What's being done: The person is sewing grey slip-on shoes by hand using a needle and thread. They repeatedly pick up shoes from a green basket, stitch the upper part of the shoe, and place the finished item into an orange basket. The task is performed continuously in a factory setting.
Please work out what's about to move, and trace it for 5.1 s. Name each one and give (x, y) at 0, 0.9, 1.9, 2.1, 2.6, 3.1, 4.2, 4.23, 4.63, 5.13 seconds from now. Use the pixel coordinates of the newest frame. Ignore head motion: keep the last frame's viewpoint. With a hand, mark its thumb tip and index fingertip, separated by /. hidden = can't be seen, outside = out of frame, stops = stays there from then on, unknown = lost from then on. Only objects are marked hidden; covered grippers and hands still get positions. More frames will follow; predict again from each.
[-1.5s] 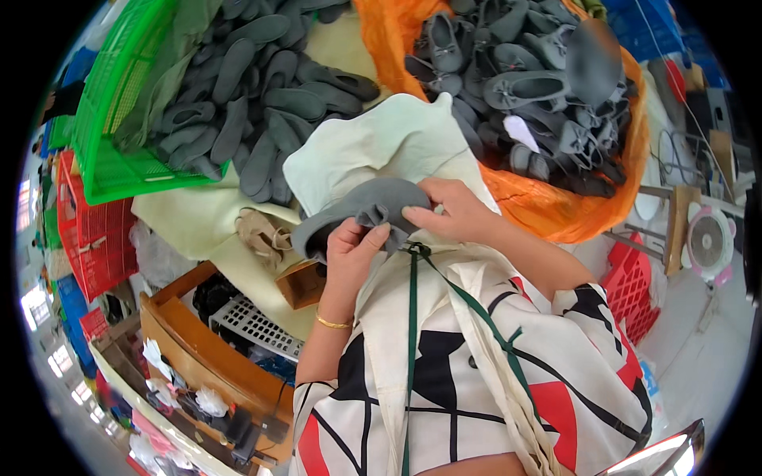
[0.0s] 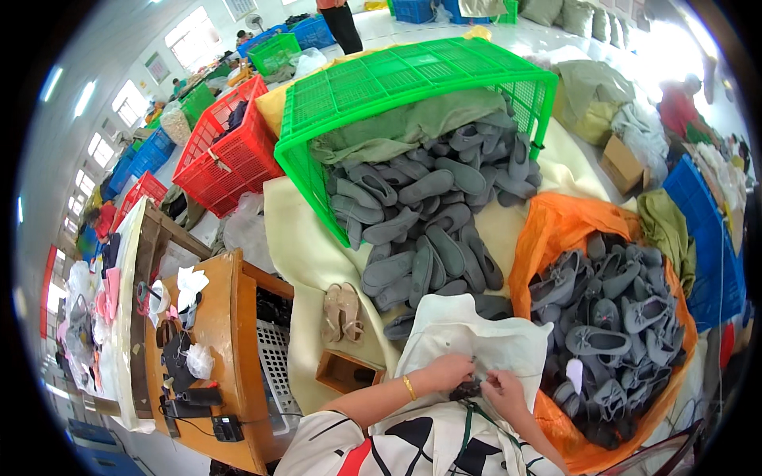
small grey fabric bow: hidden (476, 377) (484, 371) (482, 368) (478, 358) (474, 348) (469, 380) (469, 380) (469, 386) (468, 390)
sewing needle with thread: (487, 377) (486, 378) (496, 369) (507, 369) (505, 360) (506, 367) (476, 374) (476, 374) (472, 380) (471, 382)
left hand: (467, 380)/(466, 376) (477, 383)/(478, 380) (469, 369)/(471, 363) (377, 233)/(376, 236) (373, 194)/(373, 192) (466, 354)/(468, 348) (457, 375)/(466, 368) (457, 375)/(466, 368) (459, 383)/(467, 373) (461, 391)/(467, 379)
right hand: (484, 387)/(489, 376) (488, 380)/(488, 380) (502, 366)/(498, 374) (512, 362)/(505, 370) (504, 367)/(503, 362) (508, 364)/(507, 367) (484, 381)/(480, 377) (484, 381)/(480, 378) (480, 384)/(476, 383) (479, 389)/(474, 388)

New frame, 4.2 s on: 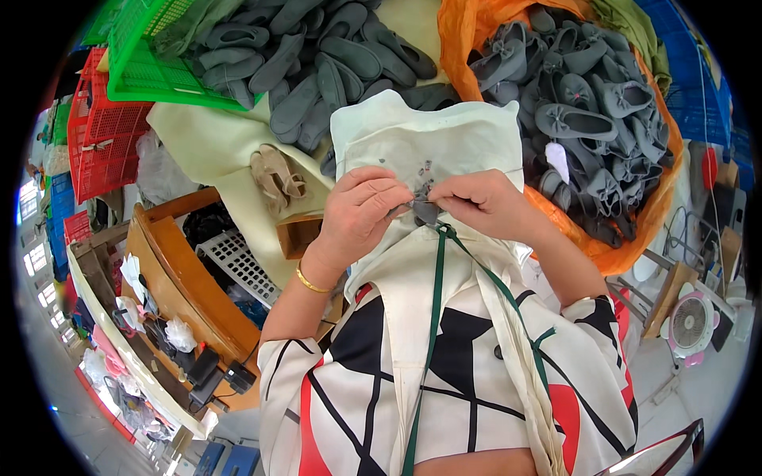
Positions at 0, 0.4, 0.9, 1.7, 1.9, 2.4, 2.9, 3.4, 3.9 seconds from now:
small grey fabric bow: (423, 208) (426, 217) (427, 223) (417, 214) (426, 207) (427, 206) (392, 177) (422, 176) (489, 120)
sewing needle with thread: (429, 196) (428, 206) (427, 209) hidden hidden hidden (589, 119) (502, 152) (500, 120)
left hand: (404, 207)/(410, 194) (411, 216)/(414, 202) (418, 227)/(417, 209) (419, 236)/(420, 226) (428, 223)/(428, 211) (435, 220)/(435, 206) (380, 185)/(376, 180) (422, 183)/(419, 175) (326, 121)/(329, 121)
right hand: (444, 203)/(437, 200) (440, 209)/(434, 208) (442, 216)/(435, 217) (423, 228)/(415, 202) (433, 215)/(431, 201) (432, 225)/(445, 226) (584, 118)/(590, 135) (507, 160)/(507, 150) (502, 125)/(501, 121)

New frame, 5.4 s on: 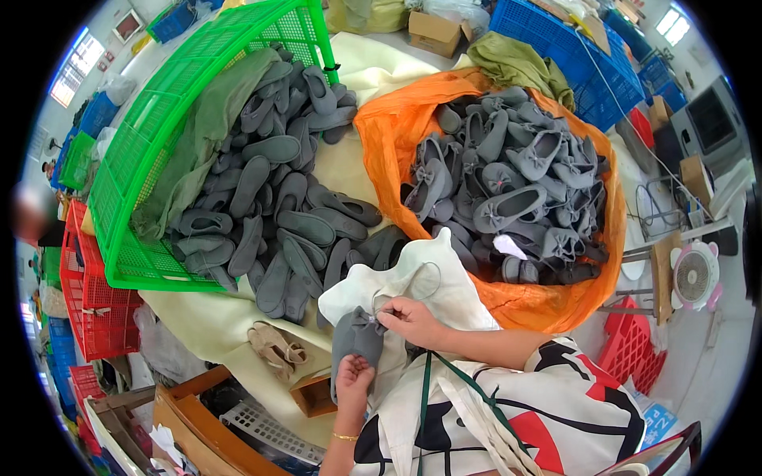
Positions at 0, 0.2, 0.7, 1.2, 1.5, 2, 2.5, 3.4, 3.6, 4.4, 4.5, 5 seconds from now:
grey slip-on shoe: (355, 345) (353, 346) (361, 346) (361, 352) (362, 350) (359, 350) (361, 352) (359, 352) (357, 353) (352, 325) (358, 313) (413, 325)
small grey fabric bow: (368, 321) (365, 329) (366, 344) (366, 358) (366, 358) (363, 355) (365, 356) (366, 357) (366, 356) (382, 336) (387, 335) (400, 329)
sewing needle with thread: (376, 315) (373, 324) (428, 291) (478, 259) (428, 293) (373, 342) (377, 343) (375, 342) (364, 337) (398, 321) (423, 283) (550, 240)
left hand: (371, 368)/(364, 359) (353, 359)/(350, 351) (350, 350)/(366, 343) (355, 346)/(355, 338) (362, 344)/(359, 337) (363, 345)/(363, 340) (367, 347)/(365, 341) (363, 345)/(364, 341) (367, 344)/(370, 340) (394, 338)/(385, 335) (395, 337)/(382, 334) (414, 325)/(409, 321)
right hand: (382, 318)/(381, 318) (378, 327)/(376, 328) (373, 366)/(374, 362) (492, 250)/(489, 244) (432, 297)/(428, 296) (385, 345)/(383, 342) (386, 344)/(386, 346) (384, 345)/(382, 340) (375, 340)/(373, 334) (396, 313)/(402, 319) (422, 287)/(427, 295) (550, 238)/(550, 245)

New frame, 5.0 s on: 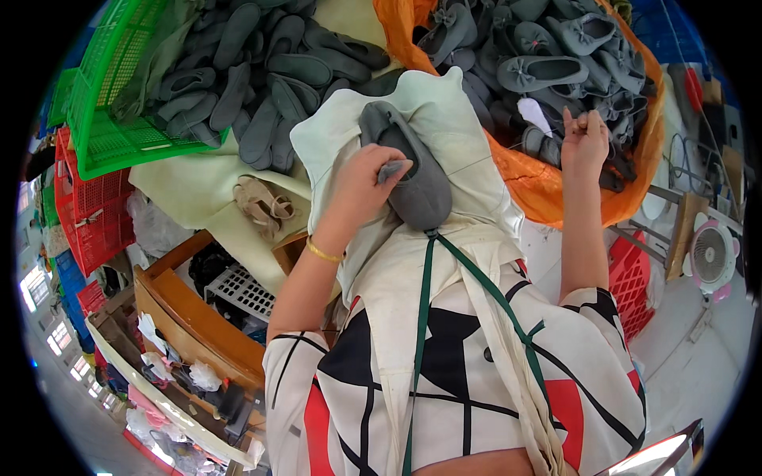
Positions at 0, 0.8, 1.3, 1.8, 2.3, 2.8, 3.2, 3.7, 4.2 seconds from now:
grey slip-on shoe: (407, 167) (402, 163) (397, 160) (396, 161) (396, 161) (393, 158) (390, 157) stops
small grey fabric bow: (391, 170) (401, 181) (399, 185) (399, 186) (399, 186) (411, 182) stops
sewing needle with thread: (592, 113) (486, 130) (408, 190) (408, 191) (408, 191) (416, 189) stops
left hand: (409, 166)/(404, 161) (392, 186)/(399, 190) (388, 184)/(400, 191) (388, 186)/(401, 191) (388, 185)/(400, 189) (402, 189)/(404, 185) (409, 191)/(410, 189) stops
right hand: (591, 111)/(590, 118) (492, 137)/(486, 133) (425, 195)/(418, 190) (423, 195)/(417, 191) (423, 194)/(416, 190) (427, 192)/(423, 195) (423, 191)/(424, 195) (427, 192)/(420, 192) (422, 192)/(418, 190)

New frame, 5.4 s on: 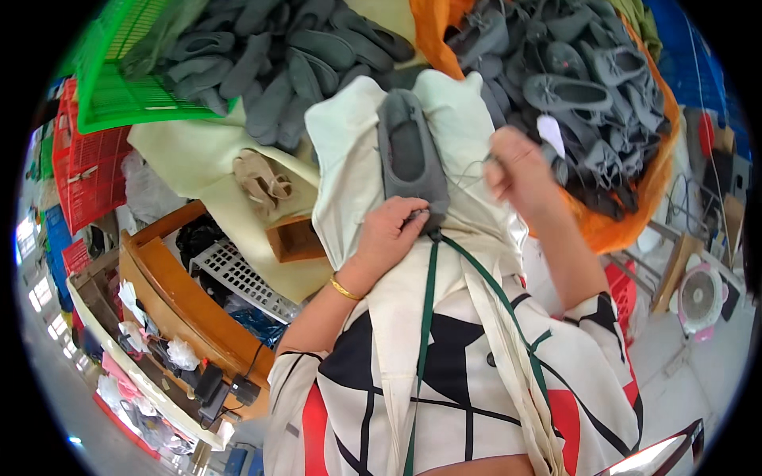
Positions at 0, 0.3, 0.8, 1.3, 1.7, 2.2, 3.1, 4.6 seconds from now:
grey slip-on shoe: (411, 157) (409, 160) (406, 173) (407, 170) (405, 168) (404, 170) (402, 164) (405, 172)
small grey fabric bow: (423, 215) (421, 215) (409, 224) (413, 222) (413, 220) (414, 221) hidden (406, 215)
sewing needle with thread: (492, 149) (662, 130) (435, 168) (415, 211) (415, 211) (413, 211) hidden (405, 183)
left hand: (422, 217)/(422, 205) (419, 219)/(419, 209) (399, 226)/(402, 214) (401, 233)/(404, 222) (401, 232)/(404, 222) (404, 233)/(405, 223) (413, 235)/(412, 227) (406, 224)/(400, 210)
right hand: (502, 136)/(501, 152) (676, 131)/(674, 144) (448, 171)/(442, 169) (431, 213)/(425, 209) (431, 212)/(424, 208) (424, 209)/(421, 206) (404, 207)/(408, 199) (414, 182)/(410, 183)

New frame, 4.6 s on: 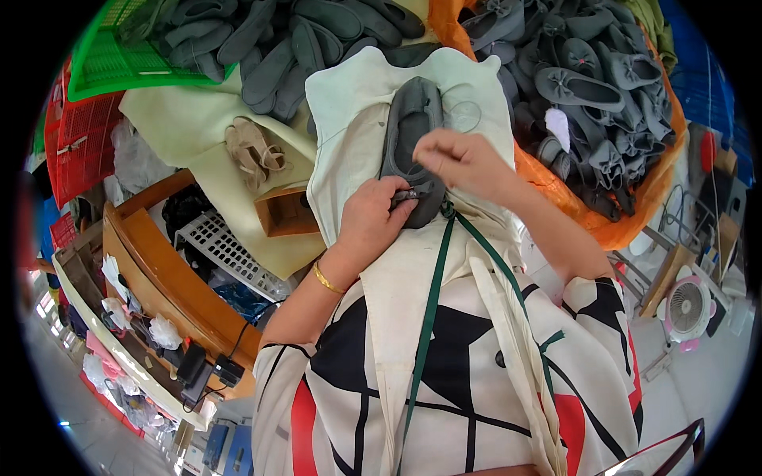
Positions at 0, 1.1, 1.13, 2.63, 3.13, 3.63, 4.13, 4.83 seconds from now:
sewing needle with thread: (414, 159) (418, 193) (417, 193) hidden (389, 172) (384, 173) (468, 68) (686, 89)
right hand: (424, 159)/(419, 160) (434, 201)/(428, 194) (434, 201)/(428, 194) (416, 179)/(420, 181) (399, 172)/(407, 170) (390, 164)/(397, 165) (479, 69)/(467, 84) (678, 87)/(658, 78)

